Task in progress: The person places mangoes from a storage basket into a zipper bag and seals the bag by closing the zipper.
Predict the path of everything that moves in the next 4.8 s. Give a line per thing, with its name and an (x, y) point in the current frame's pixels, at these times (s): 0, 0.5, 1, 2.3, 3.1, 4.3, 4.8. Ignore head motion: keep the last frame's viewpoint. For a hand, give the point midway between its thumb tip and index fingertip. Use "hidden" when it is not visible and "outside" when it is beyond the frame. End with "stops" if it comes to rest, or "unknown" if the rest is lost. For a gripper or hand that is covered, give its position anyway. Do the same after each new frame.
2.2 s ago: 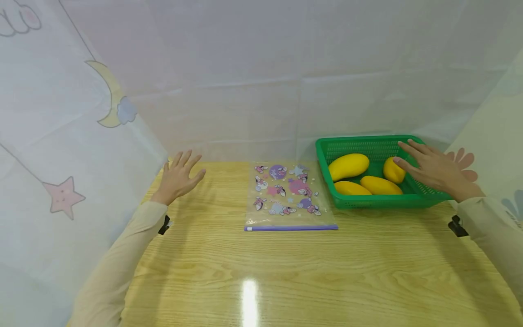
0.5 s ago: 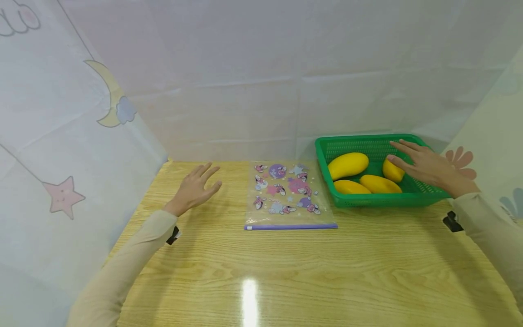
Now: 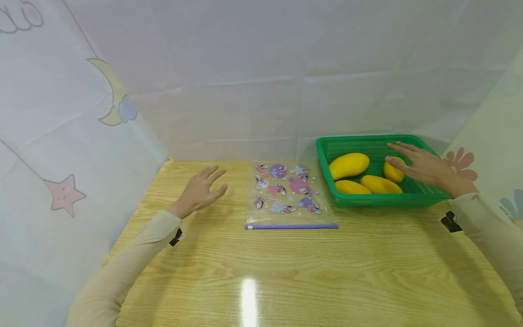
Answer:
left hand: (231, 179) (239, 187) (245, 191) (256, 201) (262, 208) (267, 223) (267, 228)

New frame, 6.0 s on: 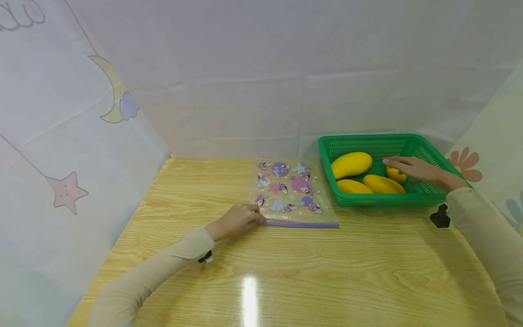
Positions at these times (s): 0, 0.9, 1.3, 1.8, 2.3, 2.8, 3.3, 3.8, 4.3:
left hand: (268, 224) (269, 223) (268, 220) (268, 215) stops
right hand: (393, 162) (392, 164) (392, 165) (391, 166) (389, 166) (387, 167) (386, 170) (385, 176) (385, 177)

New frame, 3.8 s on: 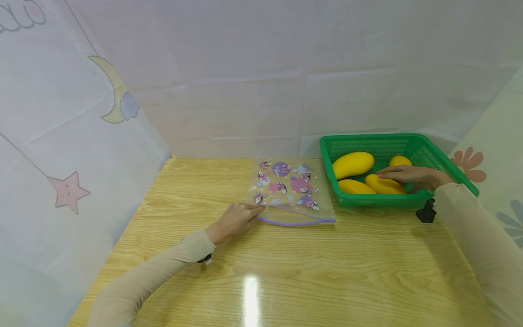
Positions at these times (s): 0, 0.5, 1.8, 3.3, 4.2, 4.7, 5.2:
yellow mango: (386, 185) (385, 185) (384, 183) (390, 174) (388, 168) (386, 167) (384, 169)
right hand: (387, 176) (386, 177) (389, 173) (396, 163) (395, 157) stops

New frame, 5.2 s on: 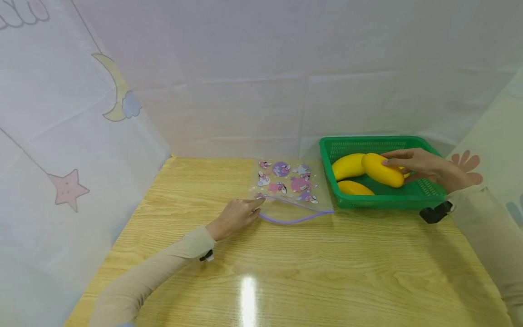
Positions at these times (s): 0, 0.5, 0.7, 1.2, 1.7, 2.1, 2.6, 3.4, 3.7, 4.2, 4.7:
yellow mango: (383, 170) (380, 170) (378, 170) (375, 171) (371, 172) (368, 175) (364, 178) (354, 183) (352, 185) (344, 192) (338, 198)
right hand: (390, 160) (389, 159) (388, 159) (386, 161) (382, 162) (378, 164) (373, 167) (364, 174) (361, 176) (353, 183) (347, 189)

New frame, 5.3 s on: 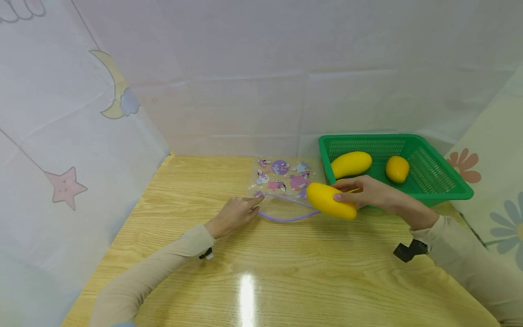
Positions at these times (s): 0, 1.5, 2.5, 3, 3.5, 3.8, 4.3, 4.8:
yellow mango: (332, 201) (320, 212) (312, 216) (307, 217) (303, 218) (301, 218) (299, 220) (298, 220)
right hand: (341, 193) (329, 204) (320, 209) (315, 211) (311, 211) (309, 211) (307, 213) (305, 216)

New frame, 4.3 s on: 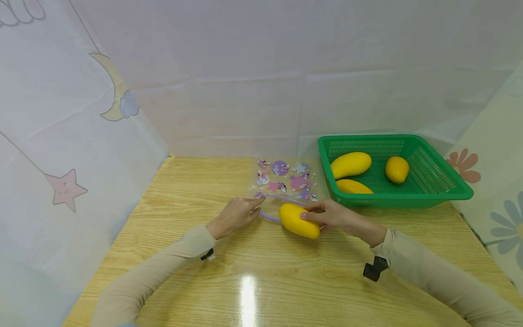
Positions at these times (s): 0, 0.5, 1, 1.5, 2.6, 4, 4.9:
yellow mango: (299, 221) (297, 221) (296, 221) (294, 223) (292, 221) (289, 214) (289, 209)

